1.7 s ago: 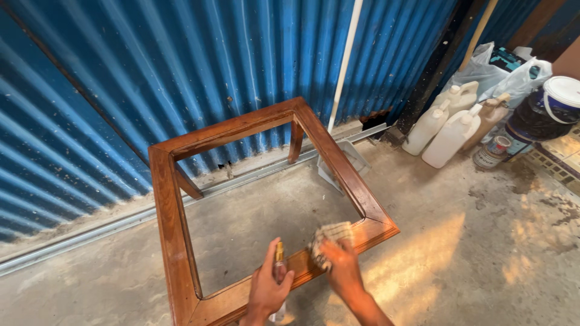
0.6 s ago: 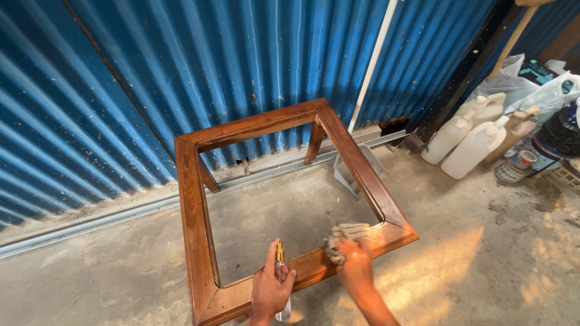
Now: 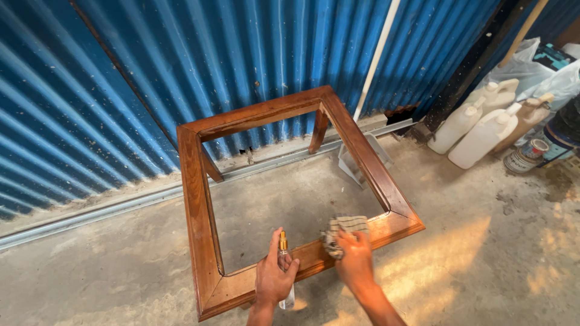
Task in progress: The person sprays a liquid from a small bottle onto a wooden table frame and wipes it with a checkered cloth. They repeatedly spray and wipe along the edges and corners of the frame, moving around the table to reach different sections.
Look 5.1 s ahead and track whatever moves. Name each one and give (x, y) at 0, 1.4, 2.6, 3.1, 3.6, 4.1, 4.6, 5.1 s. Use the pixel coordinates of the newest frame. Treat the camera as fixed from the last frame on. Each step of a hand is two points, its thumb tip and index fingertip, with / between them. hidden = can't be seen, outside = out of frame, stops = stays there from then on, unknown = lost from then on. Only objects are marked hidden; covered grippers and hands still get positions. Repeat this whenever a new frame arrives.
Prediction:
checkered cloth: (343, 235) (323, 249) (337, 245) (328, 244) (345, 233) (335, 241) (329, 242) (319, 251)
right hand: (341, 253)/(335, 237) (323, 277)/(313, 257) (340, 272)/(329, 249) (329, 270)/(319, 246) (351, 257)/(341, 236) (336, 265)/(328, 244) (336, 268)/(324, 250) (324, 276)/(312, 258)

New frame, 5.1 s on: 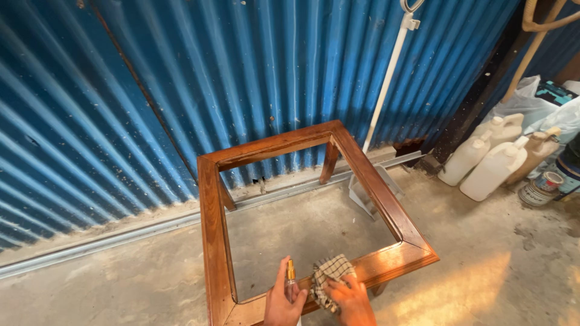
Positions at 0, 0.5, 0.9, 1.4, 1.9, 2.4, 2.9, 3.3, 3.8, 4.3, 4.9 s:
small clear spray bottle with gold nozzle: (293, 291) (270, 299) (272, 297) (275, 298) (273, 298) (273, 302) (272, 300) (273, 302) (262, 307) (238, 315) (239, 317)
checkered cloth: (332, 279) (318, 282) (309, 277) (317, 274) (322, 274) (316, 284) (307, 286) (306, 281) (302, 278) (296, 278) (288, 284)
left hand: (302, 290)/(286, 256) (280, 301)/(262, 264) (281, 298)/(264, 264) (283, 298)/(266, 265) (283, 300)/(266, 265) (283, 300)/(266, 264) (283, 300)/(265, 263) (282, 300)/(266, 264) (275, 306)/(258, 270) (249, 316)/(229, 279) (249, 314)/(229, 278)
right hand: (337, 306)/(324, 286) (320, 305)/(311, 292) (307, 295)/(300, 284) (312, 298)/(310, 279) (329, 301)/(316, 279) (322, 321)/(308, 293) (315, 322)/(299, 295) (309, 312)/(298, 288) (308, 307)/(294, 282) (299, 308)/(288, 284) (288, 313)/(280, 288)

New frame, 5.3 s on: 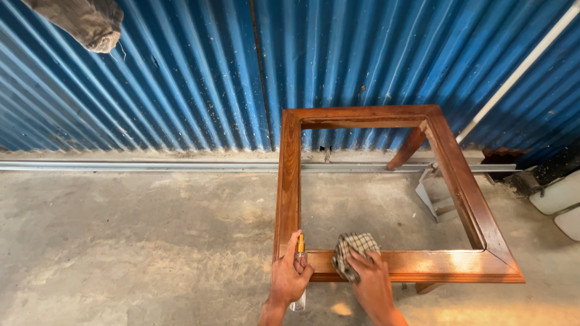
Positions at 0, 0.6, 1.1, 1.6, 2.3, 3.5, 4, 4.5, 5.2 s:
small clear spray bottle with gold nozzle: (301, 265) (302, 267) (301, 266) (300, 265) (297, 264) (276, 277) (276, 279) (273, 279) (270, 282)
checkered cloth: (354, 254) (348, 256) (345, 261) (341, 258) (336, 254) (309, 258) (307, 257) (302, 256) (300, 265)
left hand: (309, 267)/(297, 229) (310, 267)/(299, 230) (310, 267)/(297, 229) (309, 265)/(296, 228) (305, 261)/(291, 227) (286, 281)/(273, 244) (286, 283)/(273, 245) (285, 283)/(274, 245) (280, 285)/(268, 247)
right hand: (357, 282)/(349, 256) (344, 282)/(339, 258) (344, 287)/(337, 265) (339, 284)/(330, 263) (331, 279)/(326, 256) (310, 280)/(300, 264) (305, 277)/(297, 262) (304, 280)/(294, 262) (302, 294)/(294, 278)

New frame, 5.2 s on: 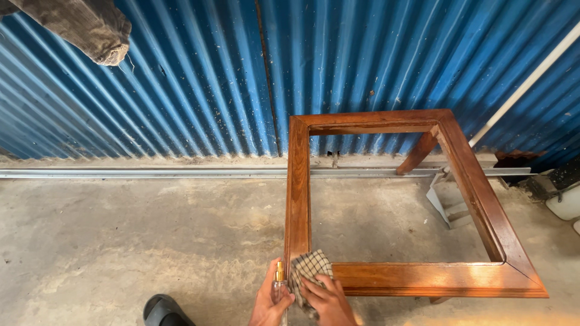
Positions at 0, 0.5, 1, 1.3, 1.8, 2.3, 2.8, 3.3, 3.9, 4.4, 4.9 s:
small clear spray bottle with gold nozzle: (280, 292) (306, 286) (319, 292) (301, 287) (278, 282) (278, 284) (277, 287) (281, 286) (287, 285) (292, 286) (295, 288)
checkered cloth: (310, 273) (341, 271) (347, 273) (352, 270) (303, 272) (303, 268) (304, 268) (305, 268) (320, 273) (319, 272) (331, 271)
left hand: (290, 295)/(278, 256) (316, 295)/(314, 248) (321, 300)/(329, 256) (307, 295)/(306, 251) (288, 287)/(277, 244) (289, 288)/(277, 246) (289, 291)/(276, 248) (290, 289)/(281, 248) (296, 292)/(288, 249) (302, 292)/(294, 248) (304, 294)/(296, 252)
right hand: (312, 303)/(305, 287) (348, 282)/(341, 270) (352, 283)/(343, 269) (358, 278)/(353, 265) (303, 306)/(290, 290) (303, 296)/(290, 279) (312, 300)/(296, 280) (307, 299)/(294, 284) (333, 301)/(313, 282) (329, 303)/(314, 285) (340, 302)/(323, 282)

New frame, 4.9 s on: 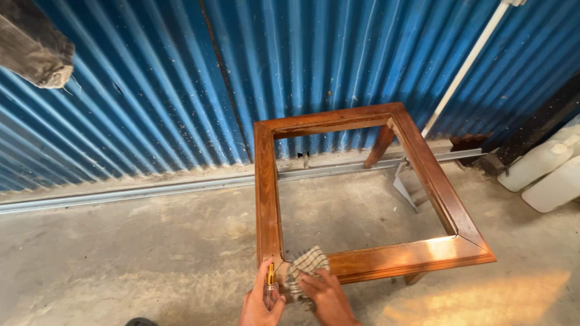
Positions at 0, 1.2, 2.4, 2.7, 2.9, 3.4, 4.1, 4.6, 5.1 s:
small clear spray bottle with gold nozzle: (270, 292) (290, 291) (316, 283) (315, 283) (316, 281) (317, 282) (317, 277) (379, 272) (396, 270)
checkered cloth: (306, 270) (348, 264) (359, 256) (365, 265) (376, 257) (392, 257) (386, 257) (401, 251) (418, 252)
left hand: (280, 297)/(268, 257) (297, 299)/(289, 257) (324, 290)/(318, 250) (323, 290)/(316, 249) (323, 289)/(317, 248) (324, 288)/(317, 248) (324, 286)/(317, 246) (384, 277)/(384, 240) (401, 275)/(402, 237)
right hand: (318, 299)/(299, 282) (351, 296)/(342, 267) (353, 290)/(351, 257) (364, 305)/(357, 270) (373, 282)/(369, 257) (387, 279)/(384, 258) (382, 287)/(375, 259) (397, 276)/(389, 252) (411, 276)/(408, 252)

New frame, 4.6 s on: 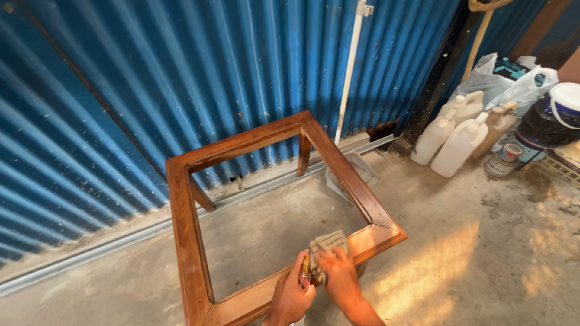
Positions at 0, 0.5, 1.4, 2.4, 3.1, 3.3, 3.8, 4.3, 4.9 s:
small clear spray bottle with gold nozzle: (304, 282) (320, 274) (312, 273) (307, 275) (308, 275) (309, 276) stops
checkered cloth: (327, 253) (343, 248) (371, 240) (393, 237) (376, 238) (391, 239) (385, 240) (378, 242) (377, 246)
left hand: (309, 286)/(305, 248) (325, 278)/(320, 241) (320, 278)/(308, 242) stops
right hand: (328, 277)/(317, 256) (341, 274)/(334, 251) (366, 266)/(363, 241) (386, 252)/(388, 236) (369, 253)/(367, 239) (388, 259)/(382, 239) (384, 260)/(378, 245) (378, 259)/(371, 247) (376, 265)/(370, 251)

